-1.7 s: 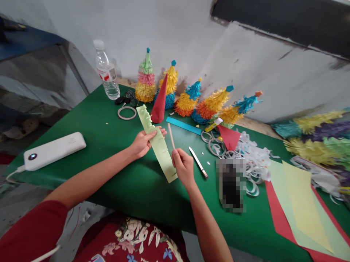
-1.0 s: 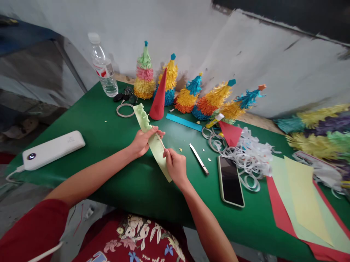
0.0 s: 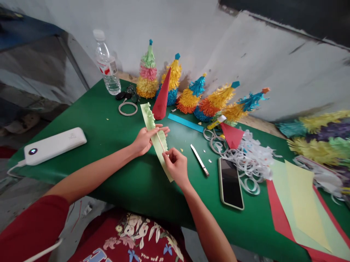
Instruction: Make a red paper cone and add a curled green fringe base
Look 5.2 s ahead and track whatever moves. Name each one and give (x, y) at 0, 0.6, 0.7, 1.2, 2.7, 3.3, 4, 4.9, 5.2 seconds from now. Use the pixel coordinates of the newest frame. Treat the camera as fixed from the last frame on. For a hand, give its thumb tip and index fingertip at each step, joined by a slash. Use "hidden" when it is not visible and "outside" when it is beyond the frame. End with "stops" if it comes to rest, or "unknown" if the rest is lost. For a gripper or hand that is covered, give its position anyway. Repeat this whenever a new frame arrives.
light green fringed paper strip: (157, 142) (157, 141) (158, 141) (168, 150) (153, 134) (153, 135) (154, 133) (154, 134) (156, 135)
thin wooden stick: (164, 148) (162, 147) (169, 147) (180, 140) (167, 144) (167, 144) (168, 139) (167, 144) (165, 144)
left hand: (159, 128)/(162, 126) (156, 126)/(159, 121) (156, 126)/(159, 120) (166, 138)/(172, 131) (159, 125)/(154, 126) (160, 125)/(156, 124) (160, 125)/(160, 122) stops
right hand: (163, 153)/(166, 158) (165, 156)/(170, 158) (170, 153)/(174, 156) (173, 147)/(172, 148) (173, 150)/(169, 151) (172, 150)/(169, 151) (174, 149)/(170, 150) (171, 150)/(169, 152) (170, 150)/(168, 152)

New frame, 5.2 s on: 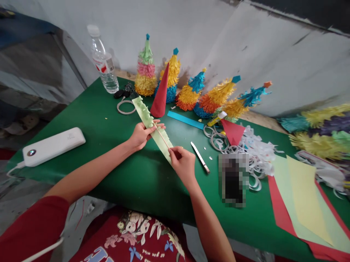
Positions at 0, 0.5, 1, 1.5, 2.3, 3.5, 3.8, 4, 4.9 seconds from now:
right hand: (170, 149)/(169, 150) (169, 150)/(171, 155) (174, 151)/(177, 155) (173, 148)/(174, 151) (172, 146)/(171, 149) (169, 147)/(168, 151) (168, 148)/(166, 152) (167, 149)/(167, 153) (171, 147)/(171, 150)

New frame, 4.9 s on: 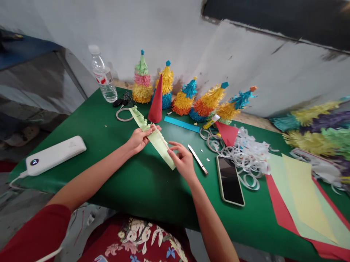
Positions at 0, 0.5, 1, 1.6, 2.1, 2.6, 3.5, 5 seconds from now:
light green fringed paper strip: (154, 138) (156, 138) (152, 134) (150, 135) (150, 135) (151, 135) (149, 130) (147, 133)
thin wooden stick: (165, 143) (163, 141) (165, 140) (164, 145) (162, 145) (162, 145) (170, 134) (167, 144)
right hand: (169, 150)/(169, 153) (166, 149)/(167, 153) (170, 150)/(170, 153) (167, 151)/(169, 154) (168, 151)/(169, 157) (167, 152)/(169, 156) (176, 147)/(175, 151) (172, 148)/(170, 153)

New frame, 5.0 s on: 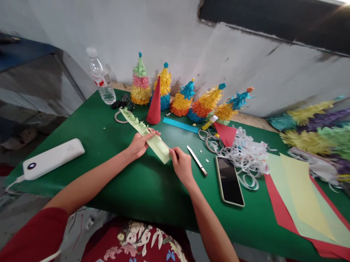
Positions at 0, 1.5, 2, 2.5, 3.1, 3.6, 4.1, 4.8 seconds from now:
thin wooden stick: (166, 146) (161, 147) (166, 140) (164, 139) (166, 135) (165, 141) (163, 146) (162, 146)
left hand: (156, 131)/(152, 130) (153, 131)/(153, 126) (146, 128)/(146, 120) (156, 134)/(157, 123) (155, 134)/(157, 126) (151, 130)/(153, 126) (151, 129)/(147, 129) (151, 131)/(149, 124)
right hand: (171, 149)/(169, 155) (165, 154)/(168, 159) (175, 151)/(176, 155) (169, 149)/(169, 153) (174, 148)/(173, 153) (172, 150)/(173, 154) stops

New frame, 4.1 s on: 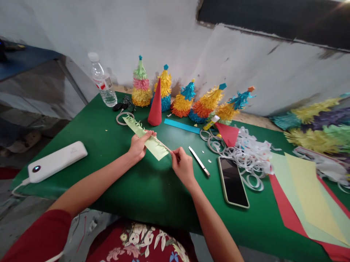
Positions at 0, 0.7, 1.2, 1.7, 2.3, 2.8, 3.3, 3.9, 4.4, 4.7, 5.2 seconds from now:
light green fringed paper strip: (146, 138) (146, 136) (146, 136) (148, 134) (153, 139) (151, 136) (148, 138) (147, 137) (147, 135) (147, 134) (155, 140)
thin wooden stick: (165, 147) (164, 148) (164, 148) (170, 137) (164, 147) (166, 142) (166, 148) (162, 147) (163, 148) (170, 144) (163, 141)
left hand: (152, 130)/(148, 131) (152, 133)/(150, 126) (153, 133)/(150, 128) (152, 134)/(152, 123) (160, 141)/(162, 131) (155, 135)/(158, 130) (157, 133)/(153, 134) (156, 137)/(157, 130) (154, 134)/(154, 130) (153, 134)/(154, 128) (162, 142)/(162, 132)
right hand: (172, 152)/(174, 157) (172, 152)/(174, 159) (170, 154)/(174, 161) (179, 149)/(180, 154) (170, 151)/(171, 153) (174, 150)/(175, 156) (171, 152)/(173, 158) (171, 153)/(169, 158) (169, 155)/(172, 159) (179, 154)/(183, 159) (168, 153)/(170, 157)

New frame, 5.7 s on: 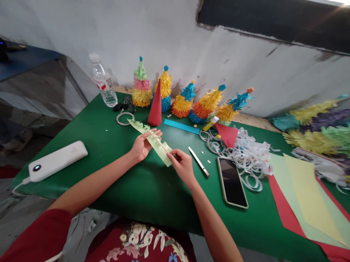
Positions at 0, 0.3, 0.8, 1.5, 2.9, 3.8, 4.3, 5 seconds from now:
light green fringed paper strip: (153, 140) (150, 138) (150, 137) (147, 136) (153, 134) (149, 132) (145, 135) (147, 132)
thin wooden stick: (161, 144) (162, 143) (160, 143) (164, 145) (169, 138) (165, 142) (163, 148) (160, 146)

